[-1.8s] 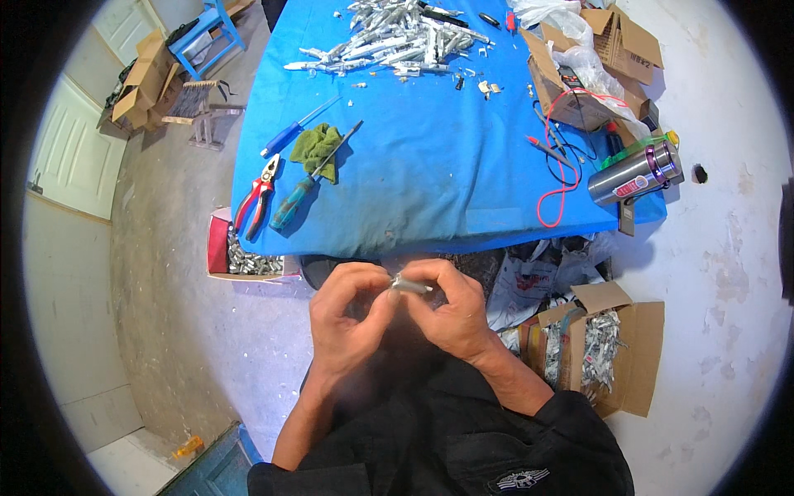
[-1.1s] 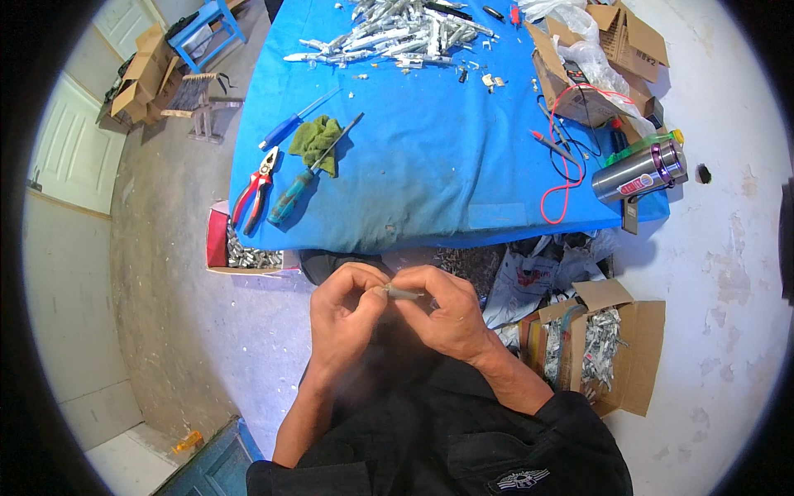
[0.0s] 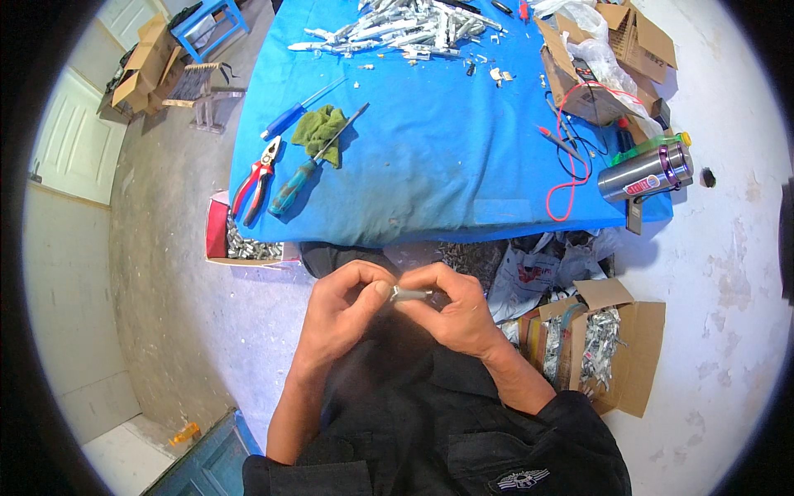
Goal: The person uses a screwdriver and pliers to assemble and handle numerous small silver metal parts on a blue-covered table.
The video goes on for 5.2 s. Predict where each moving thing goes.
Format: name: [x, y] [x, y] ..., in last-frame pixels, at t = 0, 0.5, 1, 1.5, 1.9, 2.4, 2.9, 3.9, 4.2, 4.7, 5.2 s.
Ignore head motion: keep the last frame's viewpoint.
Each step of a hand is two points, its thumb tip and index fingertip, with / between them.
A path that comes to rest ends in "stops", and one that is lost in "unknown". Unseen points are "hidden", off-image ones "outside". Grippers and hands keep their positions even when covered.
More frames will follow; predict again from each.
small silver metal cylinder: [411, 294] [412, 291] [409, 293] [411, 296] [428, 303] [446, 281] [445, 282] [435, 281] [426, 281] [423, 287] [431, 278]
left hand: [385, 286]/[389, 289] [387, 295]/[385, 284] [384, 293]/[383, 286] [385, 291]/[386, 289] [329, 269]/[329, 272] [408, 285]/[413, 277] [432, 290]/[433, 262] [419, 301]/[427, 275] [411, 293]/[414, 279] [407, 297]/[415, 283] [400, 305]/[406, 268]
right hand: [400, 304]/[405, 285] [403, 304]/[406, 280] [402, 304]/[403, 284] [405, 306]/[406, 290] [420, 314]/[422, 296] [441, 297]/[437, 267] [439, 296]/[441, 268] [428, 293]/[431, 266] [423, 298]/[423, 269] [417, 303]/[416, 272] [429, 290]/[425, 266]

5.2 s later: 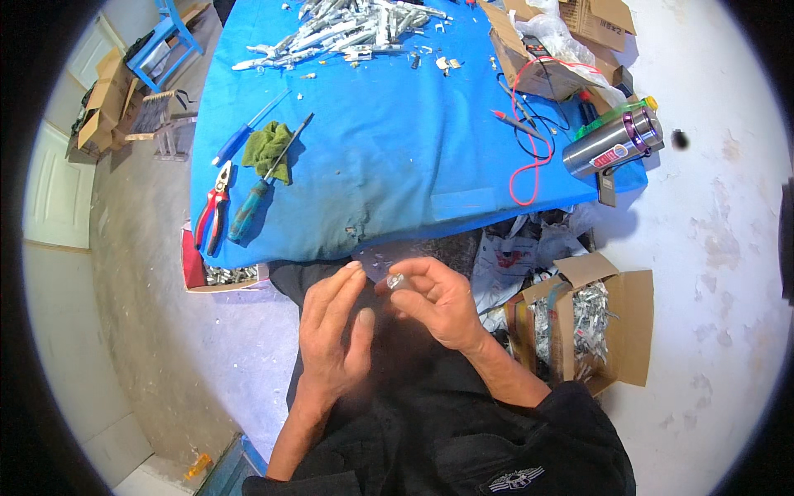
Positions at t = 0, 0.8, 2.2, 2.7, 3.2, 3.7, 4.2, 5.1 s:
small silver metal cylinder: [397, 283] hidden [334, 280] [283, 349] [254, 313] [202, 285] [178, 275] hidden
left hand: [368, 315]/[367, 277] [354, 301]/[356, 283] [336, 295]/[319, 272] [289, 343]/[283, 345] [256, 314]/[251, 313] [207, 287]/[203, 283] [185, 265]/[174, 259] [273, 212]/[272, 203]
right hand: [396, 296]/[390, 272] [516, 274]/[514, 267] [348, 277]/[336, 262] [367, 209]/[364, 188] [373, 200]/[367, 183] [376, 207]/[370, 190] [358, 207]/[353, 190] [359, 141]/[358, 131]

